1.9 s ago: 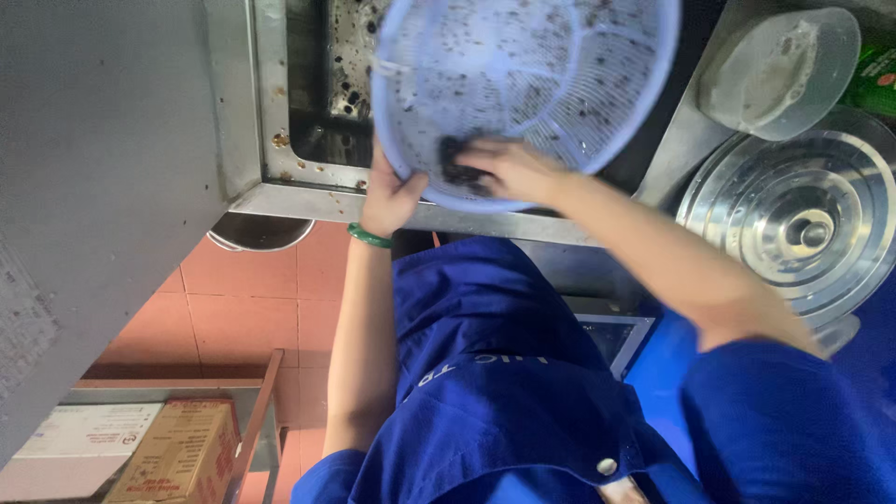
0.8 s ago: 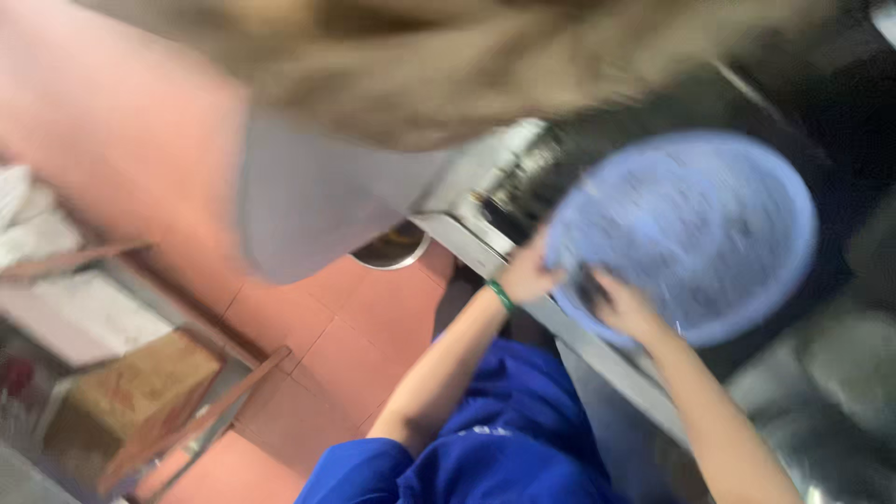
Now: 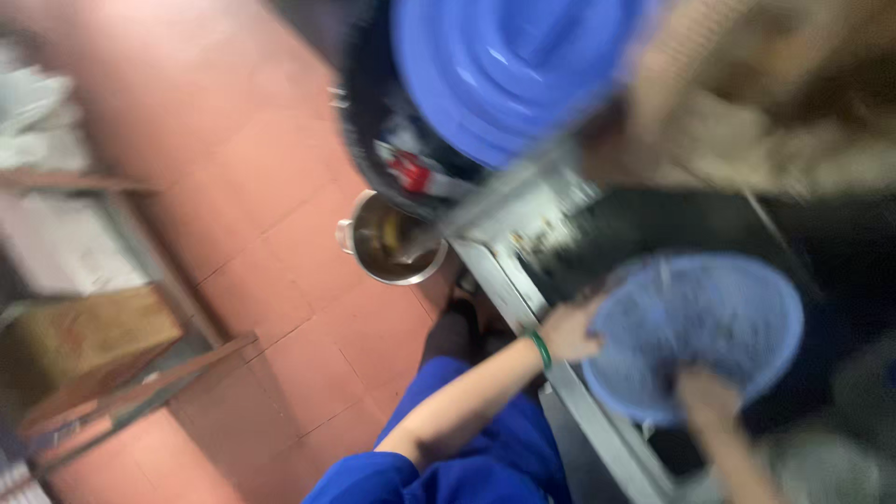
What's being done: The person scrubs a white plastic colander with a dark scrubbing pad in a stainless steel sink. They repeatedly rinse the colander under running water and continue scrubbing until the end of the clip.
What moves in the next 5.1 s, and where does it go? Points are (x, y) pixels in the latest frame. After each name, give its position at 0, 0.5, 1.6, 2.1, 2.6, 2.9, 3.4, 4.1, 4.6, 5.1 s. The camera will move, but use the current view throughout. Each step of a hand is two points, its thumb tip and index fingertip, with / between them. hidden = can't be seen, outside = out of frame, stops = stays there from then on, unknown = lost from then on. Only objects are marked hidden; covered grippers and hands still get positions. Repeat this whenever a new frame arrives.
pale blue plastic colander: (693, 336) (764, 349) (747, 358) (714, 325) (712, 314) (719, 320) (718, 330) (730, 334) (725, 337) (719, 329)
dark scrubbing pad: (679, 375) (634, 337) (642, 340) (657, 330) (639, 321) (684, 289) (713, 262) (690, 251) (703, 264) (633, 327)
left hand: (600, 339)/(611, 287) (655, 339)/(700, 289) (645, 348)/(687, 292) (629, 334)/(644, 278) (632, 331)/(645, 272) (631, 326)/(646, 277) (625, 329)/(634, 280) (631, 328)/(641, 288) (628, 331)/(639, 284) (629, 331)/(639, 277)
right hand: (678, 369)/(682, 361) (625, 345)/(632, 331) (632, 357)/(646, 336) (665, 342)/(683, 325) (636, 335)/(651, 309) (667, 296)/(686, 285) (716, 260)/(737, 265) (701, 257)/(721, 249) (734, 271)/(746, 272) (619, 337)/(614, 321)

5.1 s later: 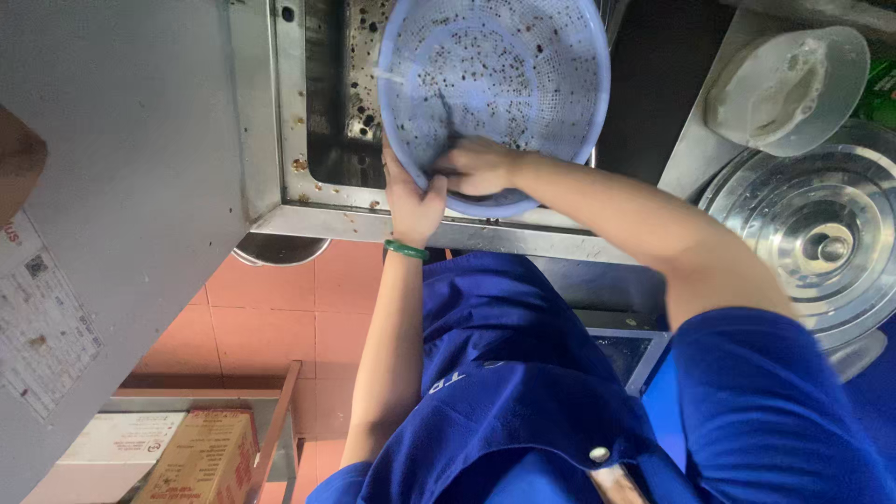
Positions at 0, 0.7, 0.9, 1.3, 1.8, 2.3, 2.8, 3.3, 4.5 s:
pale blue plastic colander: (493, 87) (495, 90) (502, 100) (502, 107) (507, 105) (507, 107) (509, 114) (504, 85) (495, 85)
dark scrubbing pad: (451, 157) (542, 87) (482, 178) (527, 145) (562, 102) (533, 159) (551, 158) (608, 20) (522, 32)
left hand: (436, 176)/(386, 128) (444, 174)/(401, 124) (444, 178)/(404, 128) (444, 177)/(407, 128) (446, 175)/(410, 125) (445, 181)/(402, 127) (462, 197)/(464, 179) (458, 101)/(460, 108) (469, 71)/(470, 83)
right hand: (448, 180)/(435, 169) (520, 152)/(522, 117) (486, 201)/(478, 189) (524, 174)/(523, 165) (555, 157)/(558, 147) (531, 202)/(531, 175) (556, 190)/(552, 160) (658, 23)/outside (503, 29)/(512, 20)

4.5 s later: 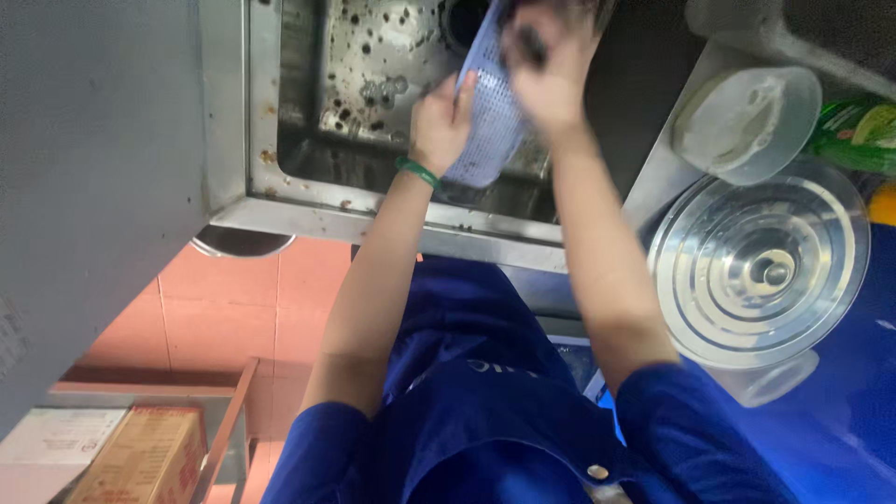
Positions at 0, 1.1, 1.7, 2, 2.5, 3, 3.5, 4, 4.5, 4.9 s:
pale blue plastic colander: (497, 92) (493, 94) (495, 90) (494, 97) (501, 89) (496, 121) (450, 62) (491, 71) (477, 76) (482, 55)
dark scrubbing pad: (529, 42) (507, 51) (569, 27) (539, 39) (580, 32) (578, 73) (488, 108) (525, 53) outside (487, 31)
left hand: (472, 76)/(472, 88) (449, 52)/(446, 73) (441, 79)/(432, 93) (440, 87)/(432, 102) (440, 80)/(431, 89) (429, 122)/(418, 118) (488, 73)/(469, 68) (455, 98)/(466, 108) (468, 145)/(461, 123) (472, 139)/(459, 124)
right hand: (511, 38)/(521, 29) (500, 67)/(501, 63) (564, 36)/(560, 27) (546, 46)/(541, 44) (577, 33)/(575, 24) (580, 74)/(579, 62) (463, 126)/(473, 90) (501, 87)/(511, 73) outside (476, 52)/(484, 40)

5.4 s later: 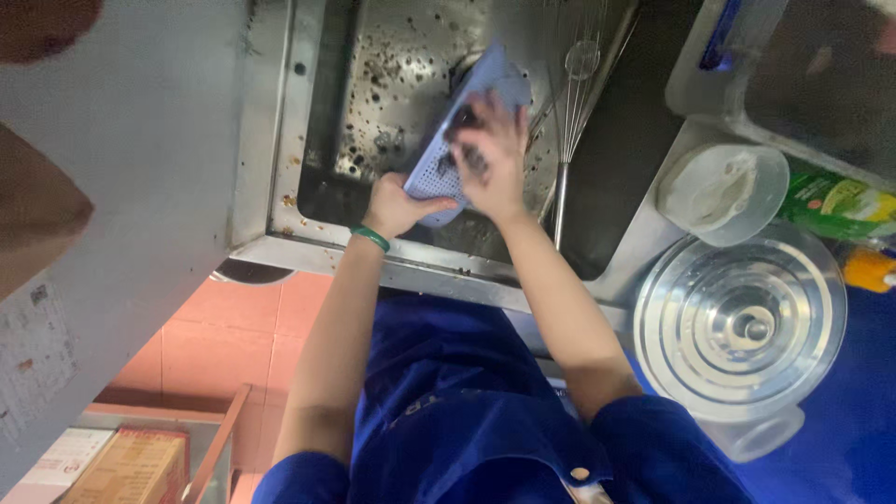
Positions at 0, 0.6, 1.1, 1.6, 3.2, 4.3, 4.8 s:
pale blue plastic colander: (466, 133) (467, 152) (460, 132) (443, 123) (467, 134) (478, 138) (462, 132)
dark scrubbing pad: (466, 133) (526, 83) (510, 50) (487, 29) hidden (531, 85) (502, 56)
left hand: (451, 207)/(436, 188) (448, 217)/(437, 192) (437, 198)/(426, 181) (421, 157)/(410, 159) (454, 202)/(440, 183) (461, 192)/(436, 181) (433, 177)/(425, 158)
right hand: (461, 150)/(463, 143) (516, 94)/(515, 83) (508, 52)/(506, 40) (481, 34)/(474, 21) (498, 42)/(498, 32) (513, 101)/(516, 86) (493, 70)/(497, 60)

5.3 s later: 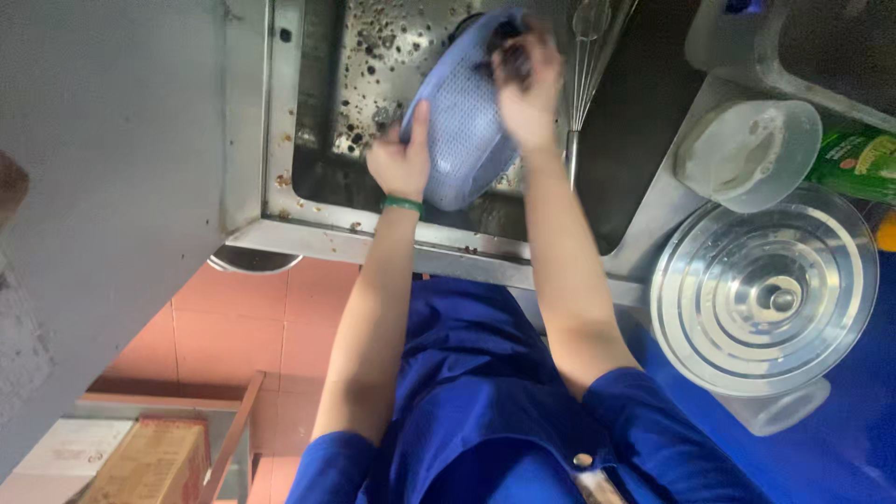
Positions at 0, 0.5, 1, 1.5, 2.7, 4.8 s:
pale blue plastic colander: (469, 109) (473, 108) (472, 111) (476, 132) (480, 119) (475, 112)
dark scrubbing pad: (511, 53) (503, 54) (473, 95) (506, 96) (564, 80) hidden
left hand: (424, 105)/(412, 117) (418, 122)/(417, 137) (417, 131)/(413, 141) (443, 139)/(422, 154) (430, 120)/(418, 137) (423, 114)/(415, 139)
right hand: (499, 61)/(506, 50) (509, 77)/(519, 33) (474, 123)/(477, 107) (537, 86)/(537, 75) (551, 80)/(565, 72) (541, 30)/(541, 25)

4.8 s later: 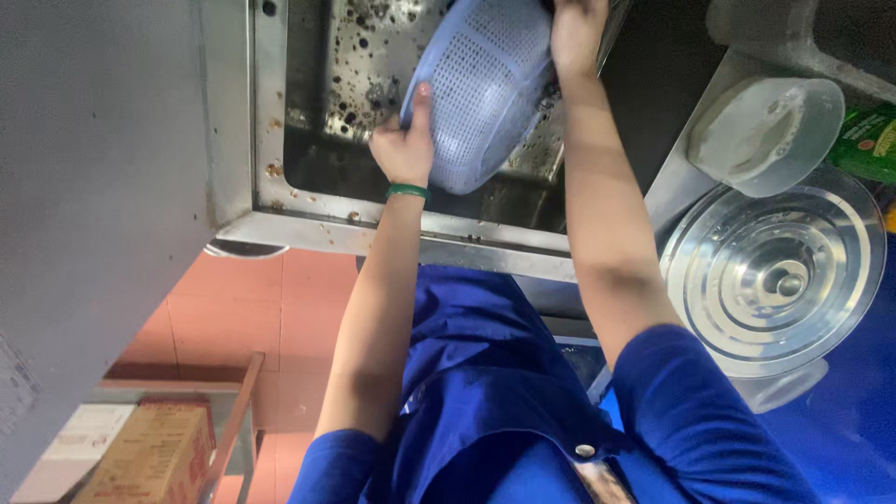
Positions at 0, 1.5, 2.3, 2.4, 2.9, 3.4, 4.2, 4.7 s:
pale blue plastic colander: (479, 87) (494, 88) (498, 91) (496, 96) (482, 102) (484, 128) (512, 140) (505, 143)
dark scrubbing pad: hidden (466, 133) (566, 6) (568, 10) (520, 22) (524, 67) (597, 49) (576, 53)
left hand: (424, 89)/(415, 116) (460, 46)/(462, 79) (450, 110)/(439, 116) (449, 109)/(437, 113) (448, 104)/(437, 114) (469, 133)/(451, 142) (478, 143)/(469, 147) (469, 152)/(458, 159)
right hand: outside (472, 158)/(471, 129) (556, 22)/(550, 22) (563, 19)/(556, 9) (531, 21)/(537, 2) (527, 83)/(537, 55) (589, 22)/(589, 36) (575, 14)/(561, 17)

